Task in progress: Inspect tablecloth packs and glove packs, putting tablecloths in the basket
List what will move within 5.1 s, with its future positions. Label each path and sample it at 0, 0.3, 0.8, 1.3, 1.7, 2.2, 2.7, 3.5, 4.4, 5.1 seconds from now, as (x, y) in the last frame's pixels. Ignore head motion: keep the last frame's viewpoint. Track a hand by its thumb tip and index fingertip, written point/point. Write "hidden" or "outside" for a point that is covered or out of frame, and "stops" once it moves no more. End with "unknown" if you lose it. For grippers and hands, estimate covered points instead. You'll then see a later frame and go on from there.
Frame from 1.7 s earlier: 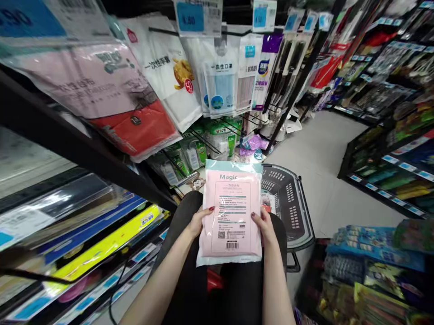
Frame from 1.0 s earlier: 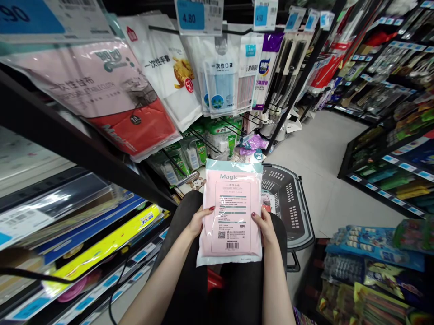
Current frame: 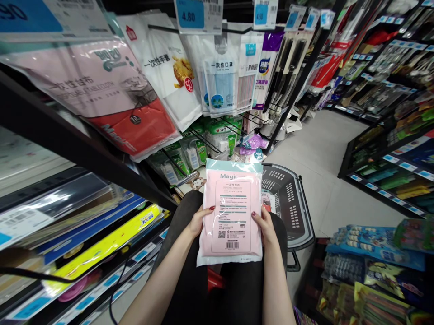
pink and red disposable tablecloth pack: (231, 213) (232, 212) (251, 213) (237, 220) (233, 222) (231, 215) stops
pink and red disposable tablecloth pack: hidden hidden (215, 207) (224, 186) (231, 170) hidden hidden hidden hidden hidden
left hand: (214, 209)/(219, 199) (214, 209)/(219, 199) (213, 204)/(219, 201) (215, 208)/(216, 207) (216, 209)/(217, 204) (219, 214)/(221, 205) (221, 212)/(224, 205) stops
right hand: (253, 213)/(252, 204) (253, 213)/(252, 204) (271, 214)/(270, 205) (206, 224)/(212, 203) (258, 211)/(260, 199) (251, 211)/(251, 215) (251, 210)/(248, 210) (251, 208)/(248, 211) (251, 210)/(248, 210) (251, 212)/(250, 215)

